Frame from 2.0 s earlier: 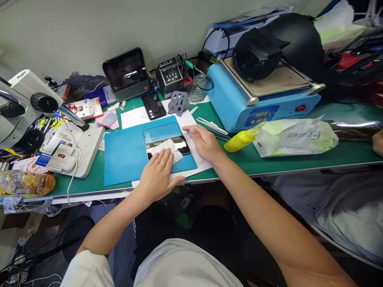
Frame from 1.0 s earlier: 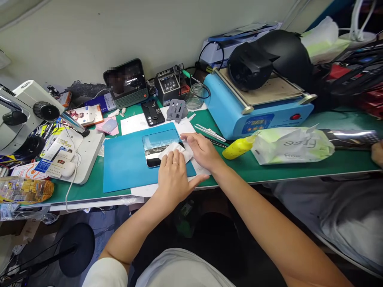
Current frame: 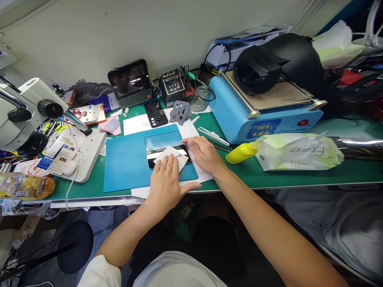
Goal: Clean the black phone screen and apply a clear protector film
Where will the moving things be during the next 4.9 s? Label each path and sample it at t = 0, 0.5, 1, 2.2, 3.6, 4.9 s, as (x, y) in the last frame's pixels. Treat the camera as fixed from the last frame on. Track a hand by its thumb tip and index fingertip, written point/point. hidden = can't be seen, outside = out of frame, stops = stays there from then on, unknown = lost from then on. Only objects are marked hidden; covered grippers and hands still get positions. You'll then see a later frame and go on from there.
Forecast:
white cleaning wipe: (171, 158) (150, 160) (151, 159) (161, 160) (177, 165) (161, 165)
left hand: (204, 190)/(178, 161) (172, 179)/(155, 159) (173, 179)/(156, 159) (188, 184)/(166, 158) (208, 204)/(182, 166) (187, 198)/(168, 167)
right hand: (188, 140)/(180, 145) (189, 140)/(180, 145) (171, 169)/(169, 146) (173, 173)/(173, 137) (203, 146)/(180, 137) (200, 144)/(180, 140)

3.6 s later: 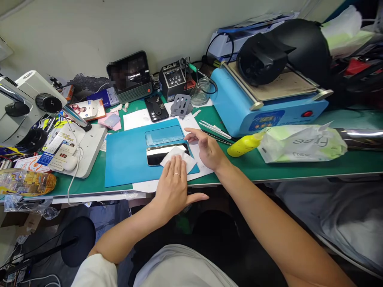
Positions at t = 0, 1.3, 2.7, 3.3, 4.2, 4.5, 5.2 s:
white cleaning wipe: (178, 159) (162, 159) (167, 151) (151, 158) (164, 159) (146, 155) (184, 150)
left hand: (209, 197)/(183, 160) (188, 191)/(169, 161) (193, 174)/(171, 148) (175, 182)/(162, 159) (191, 188)/(173, 161) (172, 177)/(156, 155) (218, 182)/(191, 149)
right hand: (205, 138)/(181, 131) (202, 137)/(181, 133) (198, 138)/(181, 135) (196, 138)/(181, 135) (201, 137)/(183, 134) (198, 137)/(182, 134) (203, 134)/(183, 133)

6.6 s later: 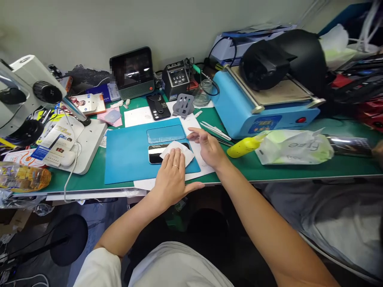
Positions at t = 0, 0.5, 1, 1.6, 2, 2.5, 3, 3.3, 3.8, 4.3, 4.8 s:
white cleaning wipe: (177, 154) (154, 152) (182, 146) (145, 157) (131, 161) stops
clear screen protector: (166, 134) (166, 134) (166, 134) (166, 134) (166, 133) (166, 131) (167, 134) (168, 139) (171, 142) (170, 139) (172, 150)
left hand: (204, 185)/(182, 153) (180, 174)/(159, 151) (207, 170)/(190, 146) (148, 164)/(148, 162) (140, 138)/(140, 134) (159, 147)/(153, 118) (160, 146)/(162, 125) (160, 149)/(162, 128) (160, 154)/(163, 131) (158, 154)/(154, 136) (162, 162)/(157, 144)
right hand: (204, 134)/(185, 130) (202, 136)/(184, 132) (202, 135)/(183, 131) (179, 131)/(179, 117) (169, 141)/(166, 123) (172, 138)/(168, 120) (184, 122)/(176, 128) (184, 127)/(175, 135) (184, 131)/(175, 140) (191, 142)/(184, 133) (188, 159)/(186, 138)

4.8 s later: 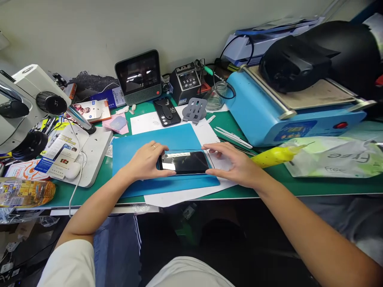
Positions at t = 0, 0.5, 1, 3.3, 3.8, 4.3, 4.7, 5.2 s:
left hand: (176, 175)/(168, 154) (174, 182)/(169, 156) (175, 184)/(171, 157) (171, 174)/(167, 156) (170, 173)/(167, 156) stops

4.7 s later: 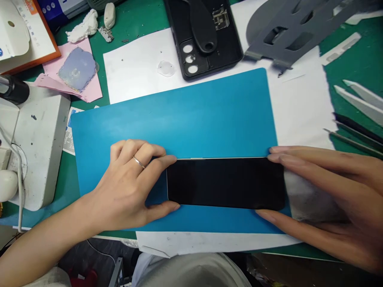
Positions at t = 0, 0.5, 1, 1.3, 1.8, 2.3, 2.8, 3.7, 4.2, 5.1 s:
white cleaning wipe: hidden hidden hidden hidden hidden hidden (139, 174) (166, 182) (161, 177) (210, 192)
clear screen protector: (226, 183) (226, 182) (225, 184) (223, 179) (227, 180) (226, 182) (224, 195) stops
left hand: (177, 197)/(179, 163) (176, 195)/(180, 163) (176, 196)/(180, 162) (175, 195)/(181, 161) (173, 193)/(180, 160) (174, 198)/(174, 160) (156, 182)/(144, 165) (207, 238)/(199, 201) (198, 239)/(185, 194) (240, 232)/(229, 189)
right hand: (255, 194)/(278, 157) (259, 196)/(289, 154) (256, 194)/(276, 156) (263, 200)/(279, 157) (269, 196)/(289, 159) (265, 202)/(281, 160) (257, 208)/(277, 164) (255, 212)/(260, 150) (252, 210)/(261, 143) (293, 226)/(259, 148)

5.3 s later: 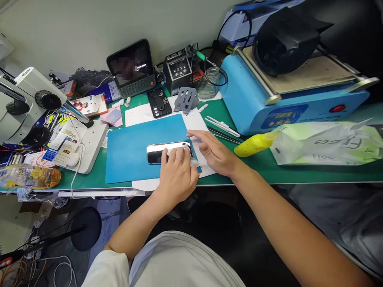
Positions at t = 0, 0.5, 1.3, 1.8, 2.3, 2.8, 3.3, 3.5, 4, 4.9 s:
white cleaning wipe: (189, 158) (195, 161) (186, 159) (189, 150) (174, 155) (155, 159) (152, 155) (149, 149) (149, 157) (157, 153)
left hand: (195, 165)/(189, 149) (193, 168)/(191, 151) (185, 166)/(185, 148) (189, 161)/(185, 146) (180, 167)/(176, 149) (169, 171)/(164, 153) (165, 170)/(160, 153) (162, 164)/(157, 149) (162, 169)/(157, 153) (180, 178)/(175, 155)
right hand: (199, 147)/(184, 132) (200, 142)/(185, 130) (200, 146)/(183, 134) (205, 155)/(182, 137) (205, 161)/(181, 140) (200, 162)/(180, 142) (194, 162)/(179, 142) (194, 161)/(180, 142) (194, 162)/(178, 142) (202, 153)/(186, 129)

